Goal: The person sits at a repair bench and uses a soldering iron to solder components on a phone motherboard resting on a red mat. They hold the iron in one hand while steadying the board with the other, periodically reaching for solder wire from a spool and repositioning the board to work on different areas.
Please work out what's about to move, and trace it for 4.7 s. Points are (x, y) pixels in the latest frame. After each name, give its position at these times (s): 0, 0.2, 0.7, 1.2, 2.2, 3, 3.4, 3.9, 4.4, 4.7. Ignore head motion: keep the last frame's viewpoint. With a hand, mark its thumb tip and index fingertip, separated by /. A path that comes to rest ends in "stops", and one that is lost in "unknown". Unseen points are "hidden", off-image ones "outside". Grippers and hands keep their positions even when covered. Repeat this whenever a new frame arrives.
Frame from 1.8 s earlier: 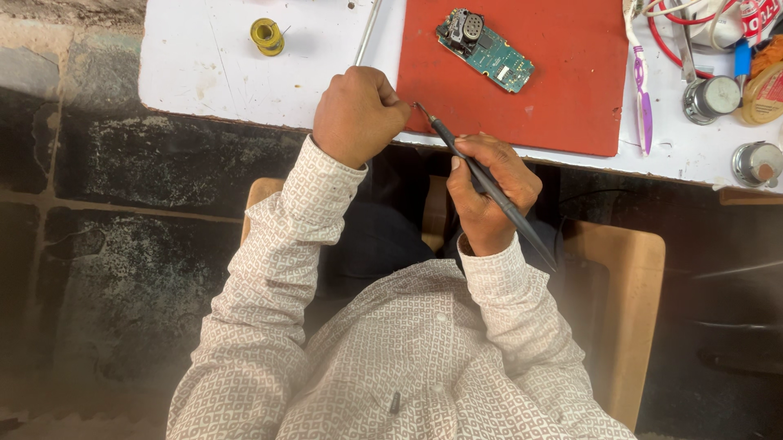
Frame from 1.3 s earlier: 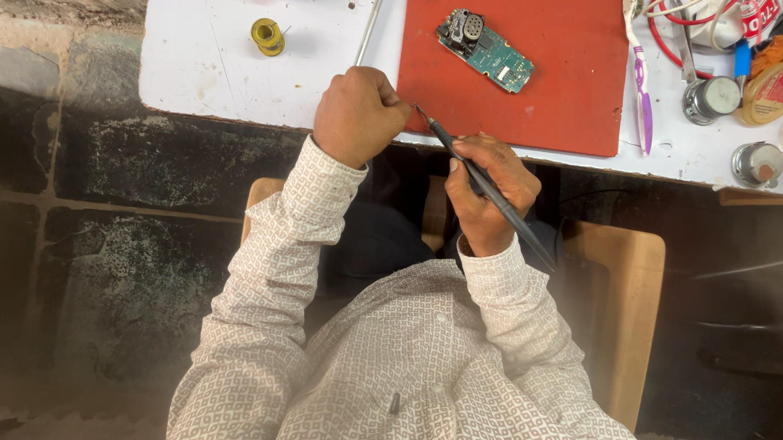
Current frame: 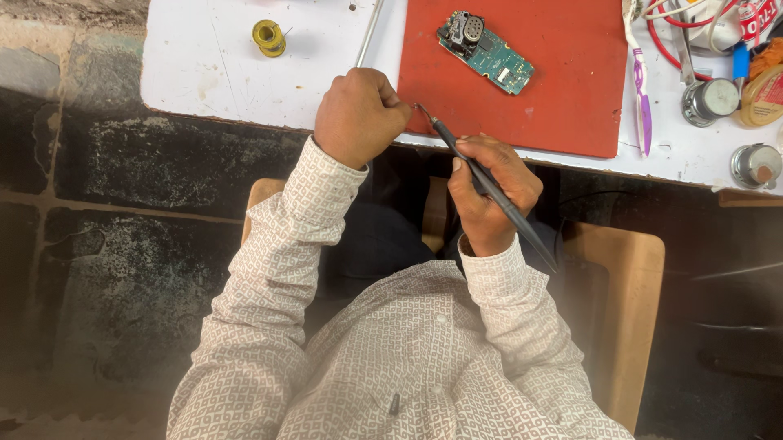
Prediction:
black soldering iron: (475, 169) (472, 169) (476, 169) (528, 146) (540, 137) (532, 153) (498, 184) (480, 180) (472, 176) (470, 175)
tiny electronic component with wire leads: (414, 108) (414, 108) (414, 107) (434, 107) (447, 115) (431, 107) (412, 113) stops
left hand: (398, 108)/(387, 118) (397, 108)/(386, 118) (397, 108)/(386, 118) (424, 108)/(411, 110) (438, 115)/(427, 126) (425, 107)/(413, 116) (399, 112)/(390, 118) stops
right hand: (460, 159)/(461, 144) (457, 160)/(459, 145) (461, 160)/(464, 146) (522, 146)/(520, 124) (510, 129)/(531, 123) (527, 154)/(530, 130) (480, 173)/(486, 158) (461, 164)/(466, 153) (453, 163)/(458, 152) (452, 164)/(458, 153)

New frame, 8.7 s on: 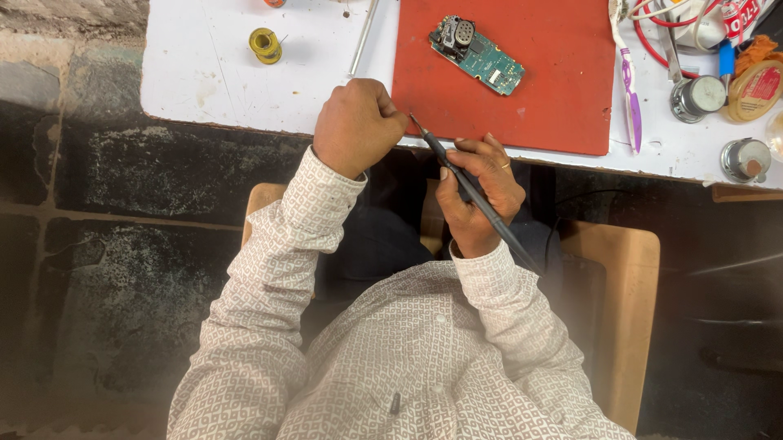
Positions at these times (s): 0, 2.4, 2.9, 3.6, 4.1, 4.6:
black soldering iron: (460, 178) (479, 178) (480, 177) (483, 176) (527, 150) (492, 128)
tiny electronic component with wire leads: (410, 115) hidden hidden hidden (352, 144) (390, 201)
right hand: (446, 170)/(450, 155) (468, 166)/(471, 153) (468, 166)/(473, 153) (470, 163)/(475, 153) (551, 150)/(529, 152) (471, 115)/(474, 98)

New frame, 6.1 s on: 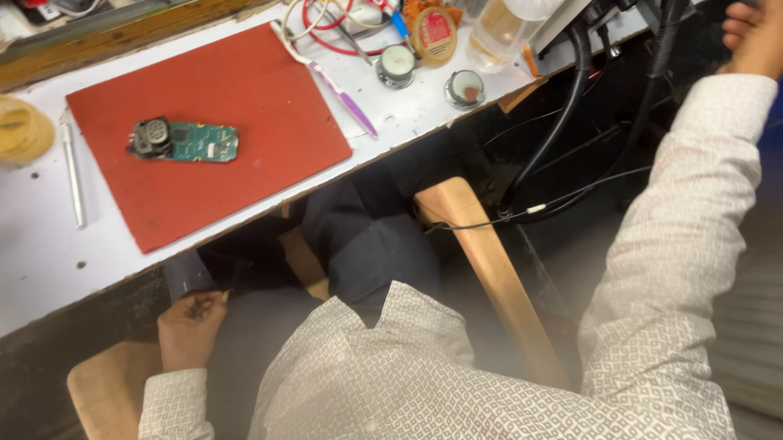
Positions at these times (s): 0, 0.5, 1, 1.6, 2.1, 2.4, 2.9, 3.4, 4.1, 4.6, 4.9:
black soldering iron: hidden hidden hidden (443, 95) (91, 183) (74, 168) (73, 159) (66, 161) stops
tiny electronic component with wire leads: (228, 295) (232, 289) (229, 293) (247, 288) (245, 285) stops
left hand: (229, 285)/(222, 286) (233, 277)/(220, 284) (230, 280)/(224, 279) (246, 288)/(239, 284) stops

